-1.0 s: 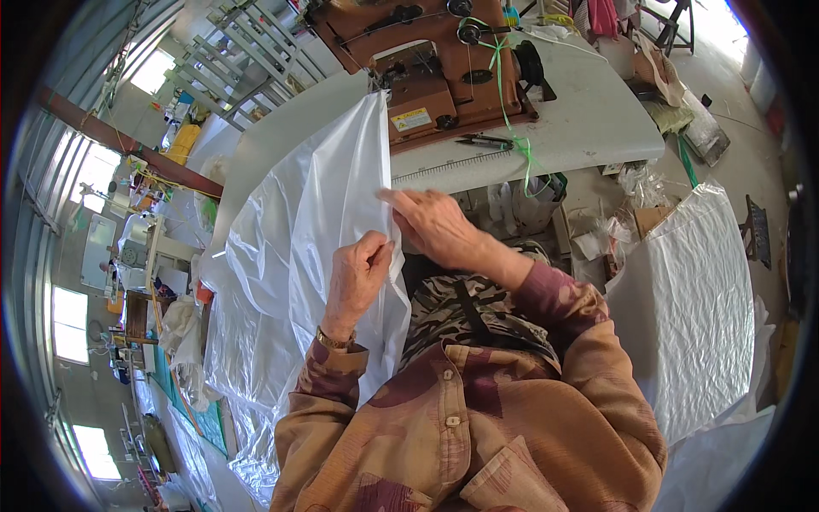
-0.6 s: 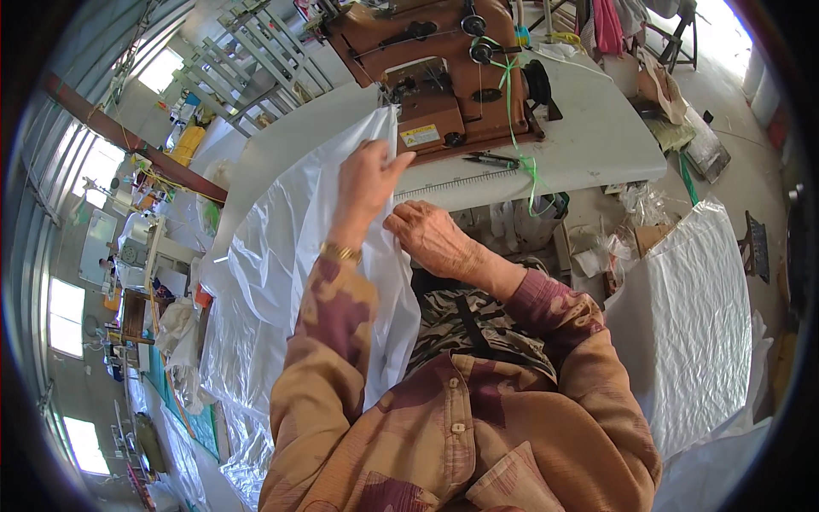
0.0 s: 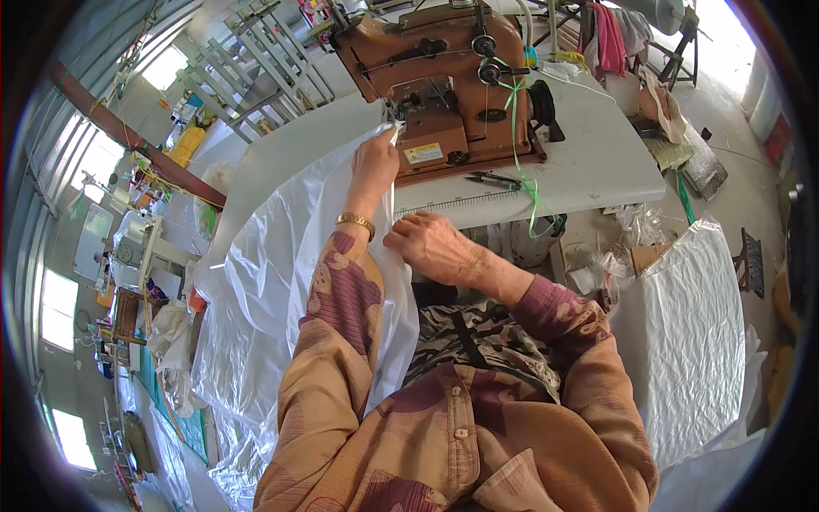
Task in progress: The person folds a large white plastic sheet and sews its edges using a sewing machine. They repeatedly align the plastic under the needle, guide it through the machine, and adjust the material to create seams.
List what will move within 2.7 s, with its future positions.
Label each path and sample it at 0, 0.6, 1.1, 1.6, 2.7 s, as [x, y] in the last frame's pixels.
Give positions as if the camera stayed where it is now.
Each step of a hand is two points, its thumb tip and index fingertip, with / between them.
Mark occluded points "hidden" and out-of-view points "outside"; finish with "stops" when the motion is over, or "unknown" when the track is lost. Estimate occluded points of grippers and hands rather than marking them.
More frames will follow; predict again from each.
metal tweezers: hidden [453, 86] [451, 86] [433, 132] [427, 133]
right hand: [402, 251]/[397, 241] [454, 113]/[455, 98] [453, 113]/[458, 116] [451, 155]/[462, 165] [431, 140]/[440, 143]

